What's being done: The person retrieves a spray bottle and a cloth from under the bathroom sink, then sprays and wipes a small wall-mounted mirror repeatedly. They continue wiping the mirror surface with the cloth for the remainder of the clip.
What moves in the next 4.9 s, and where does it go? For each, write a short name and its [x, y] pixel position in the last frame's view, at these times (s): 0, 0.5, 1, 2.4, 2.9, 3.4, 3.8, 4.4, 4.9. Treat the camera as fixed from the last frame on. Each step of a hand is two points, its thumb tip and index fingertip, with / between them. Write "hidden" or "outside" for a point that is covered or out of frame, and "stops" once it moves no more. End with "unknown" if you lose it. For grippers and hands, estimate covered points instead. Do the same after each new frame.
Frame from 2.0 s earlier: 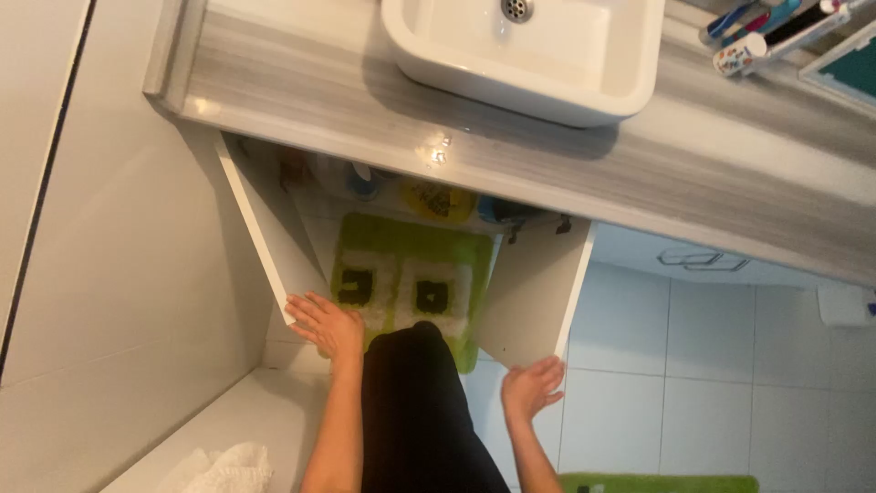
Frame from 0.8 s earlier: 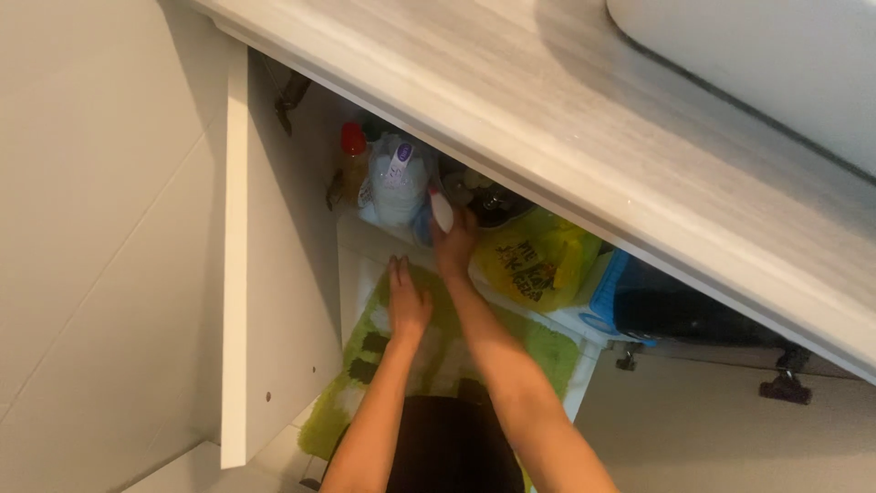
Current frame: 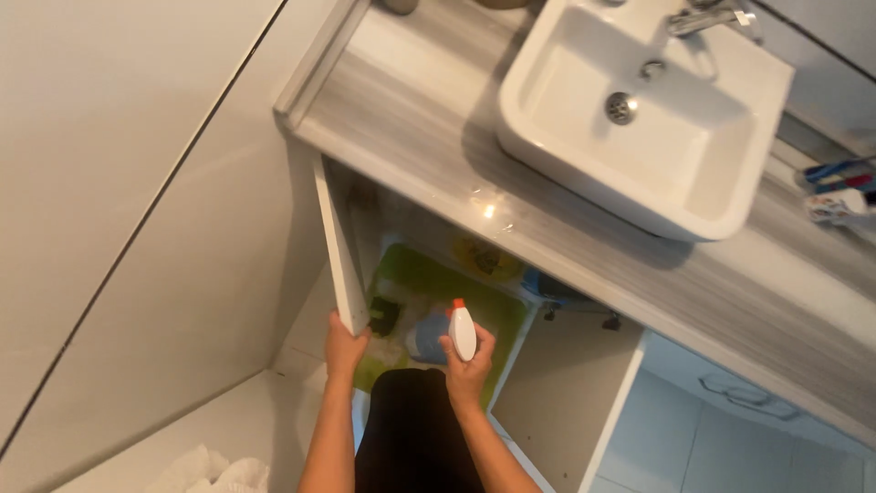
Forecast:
blue spray bottle: [441, 336] [548, 445] outside outside outside outside outside outside outside
white cabinet door: [345, 246] [362, 287] [361, 281] [361, 281] [361, 281] [361, 281] hidden hidden hidden
left hand: [369, 327]/[342, 311] [456, 345]/[420, 305] [538, 486]/[543, 442] outside/[450, 445] outside outside outside outside [783, 459]/[746, 431]
right hand: [438, 338]/[469, 326] [514, 409]/[555, 412] outside/[574, 478] [476, 469]/[478, 399] outside outside outside outside [760, 446]/[753, 436]

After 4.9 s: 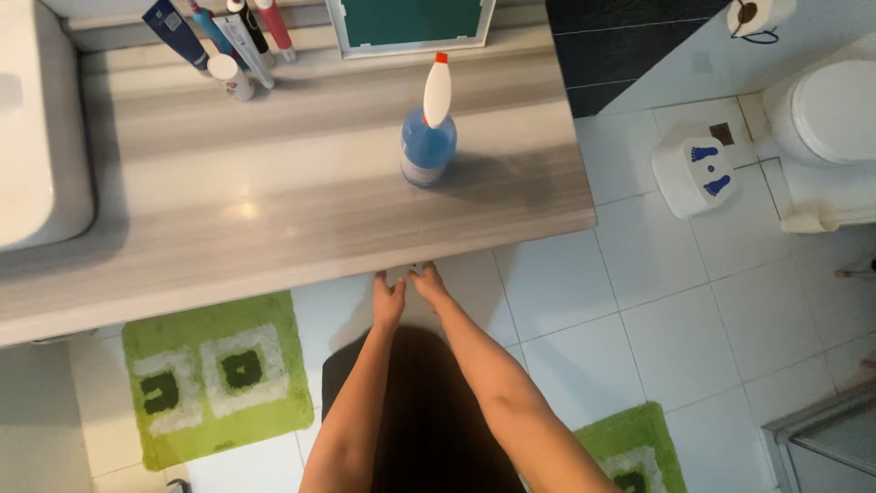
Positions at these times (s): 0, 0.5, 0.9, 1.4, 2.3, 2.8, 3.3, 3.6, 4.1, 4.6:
pale green cloth: hidden hidden hidden [435, 219] [433, 184] [438, 228] [491, 328] [462, 366] [381, 409] [328, 479]
white cabinet door: hidden [347, 274] [354, 266] [265, 339] [277, 320] stops
white cabinet door: hidden [458, 252] [499, 258] [540, 275] [533, 250] [533, 250] [562, 257] [541, 265] [473, 237] [461, 236]
left hand: [400, 274]/[382, 266] [400, 274]/[382, 260] [409, 275]/[382, 261] [316, 411]/[298, 407] [414, 216]/[406, 213] [415, 222]/[423, 224] [465, 332]/[468, 325] [437, 363]/[444, 354] [375, 408]/[383, 395] [310, 466]/[321, 448]
right hand: [406, 269]/[422, 260] [405, 271]/[426, 249] [430, 304]/[461, 300] [563, 359]/[567, 355] [439, 196]/[434, 198] [454, 240]/[451, 234] [592, 316]/[604, 318] [521, 342]/[540, 330] [400, 269]/[423, 235] [288, 409]/[292, 356]

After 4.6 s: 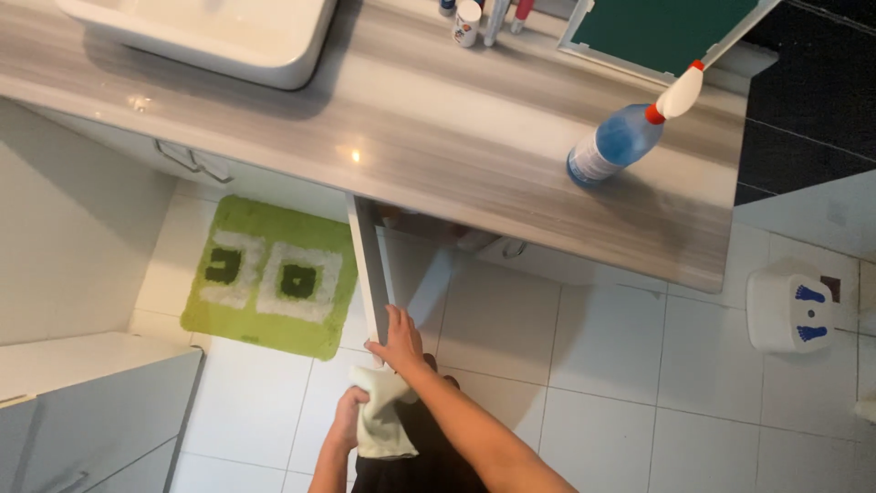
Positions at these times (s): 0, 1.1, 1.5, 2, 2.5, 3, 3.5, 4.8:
blue spray bottle: [626, 137] [626, 137] [626, 137] [626, 137] [656, 154] [682, 138] [743, 178] [749, 168]
pale green cloth: [383, 412] [419, 340] [505, 368] [773, 377] outside [850, 139] [861, 118] [861, 118]
white-framed arched mirror: [657, 34] [657, 34] [657, 34] [657, 34] [657, 34] [657, 34] [657, 34] [709, 38]
white cabinet door: [370, 271] [428, 246] [425, 246] [425, 246] hidden hidden hidden hidden
left hand: [362, 400]/[373, 391] [404, 325]/[418, 327] [478, 373]/[483, 340] [654, 313]/[643, 315] [651, 188]/[605, 158] [664, 161]/[630, 144] [715, 200]/[676, 188] [762, 92]/[757, 91]
right hand: [370, 344]/[388, 305] [479, 286]/[486, 265] [552, 363]/[512, 335] [714, 364]/[705, 346] [824, 224]/[787, 222] [760, 148]/[729, 166] outside outside

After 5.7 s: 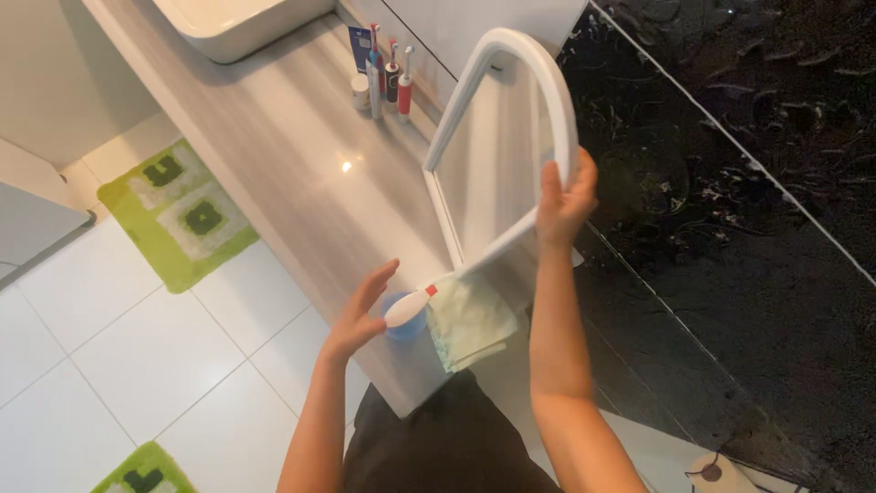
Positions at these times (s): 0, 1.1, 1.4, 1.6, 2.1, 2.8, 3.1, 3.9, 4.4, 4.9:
blue spray bottle: [405, 314] [405, 314] [405, 314] [405, 314] [405, 314] [405, 314] [405, 314] [405, 314] [397, 295] [434, 276]
pale green cloth: [471, 322] [494, 298] [484, 294] [484, 300] [461, 314] [461, 307] [456, 302] [454, 295] [454, 304] [505, 298]
white-framed arched mirror: [498, 153] [503, 144] [505, 134] [498, 145] [526, 153] [527, 165] [536, 163] [550, 157] stops
left hand: [388, 329]/[394, 266] [516, 286]/[490, 253] [501, 282]/[484, 250] [507, 298]/[486, 256] [496, 320]/[467, 284] [495, 304]/[479, 272] [497, 298]/[482, 264] [446, 313]/[432, 317] [414, 298]/[385, 258] [456, 264]/[447, 252]
right hand: [545, 163]/[570, 149] [584, 164]/[625, 154] [546, 198]/[562, 189] [544, 204]/[558, 194] [576, 212]/[586, 200] [568, 227]/[583, 218] [571, 225]/[586, 217] [455, 301]/[469, 276] [469, 303]/[482, 295] [504, 286]/[511, 294]

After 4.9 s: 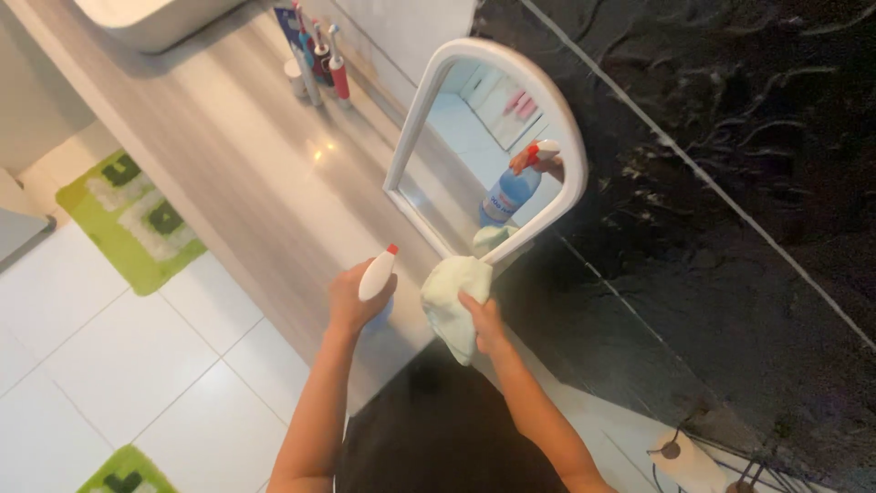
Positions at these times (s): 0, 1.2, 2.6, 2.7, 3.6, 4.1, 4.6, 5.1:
blue spray bottle: [376, 290] [436, 228] [390, 274] [389, 281] [447, 285] [418, 218] [324, 266] [317, 274]
pale green cloth: [456, 304] [521, 297] [528, 315] [528, 314] [524, 312] [526, 314] [476, 285] [442, 266]
left hand: [394, 278]/[385, 266] [450, 177]/[435, 188] [407, 232]/[389, 228] [404, 238]/[388, 237] [476, 266]/[465, 242] [434, 176]/[418, 171] [324, 241]/[321, 237] [359, 276]/[330, 275]
right hand: [456, 291]/[466, 296] [529, 298]/[527, 305] [538, 312]/[558, 320] [539, 311]/[561, 318] [526, 306]/[542, 307] [535, 310]/[550, 313] [481, 287]/[483, 269] [464, 261]/[456, 243]

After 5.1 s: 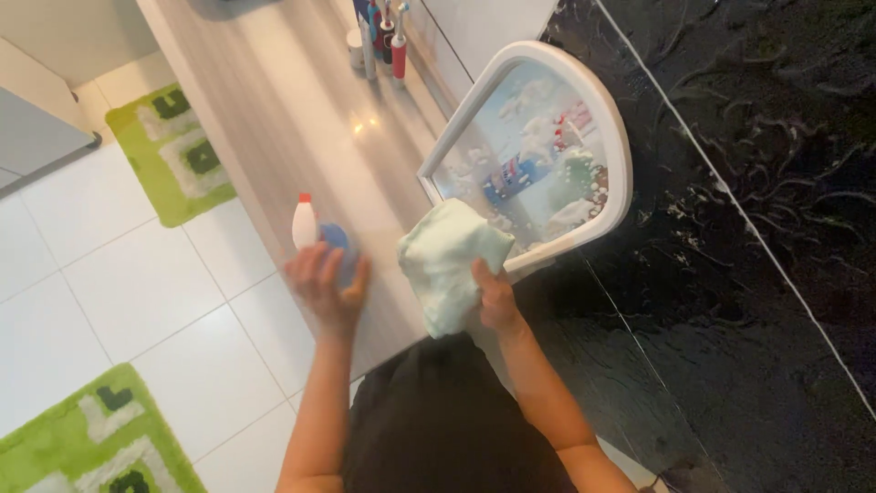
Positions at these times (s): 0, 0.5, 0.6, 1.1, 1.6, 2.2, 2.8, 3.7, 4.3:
pale green cloth: [450, 263] [438, 272] [441, 272] [451, 285] [420, 299] [469, 271] [557, 191] [526, 206] [522, 204]
white-framed arched mirror: [527, 153] [527, 153] [527, 153] [527, 153] [527, 153] [543, 162] [548, 153] [537, 150] [530, 154]
left hand: [368, 257]/[341, 251] [409, 263]/[424, 261] [416, 268]/[426, 270] [440, 317]/[426, 274] [425, 273]/[415, 234] [468, 255]/[443, 234] [590, 184]/[586, 158] [545, 191]/[520, 171] [548, 188]/[526, 165]
right hand: [473, 262]/[468, 243] [464, 250]/[489, 221] [451, 253]/[477, 212] [494, 234]/[488, 236] [456, 286]/[445, 251] [607, 215]/[618, 198] [621, 208]/[629, 191] [609, 213]/[622, 205] [604, 210]/[616, 202]

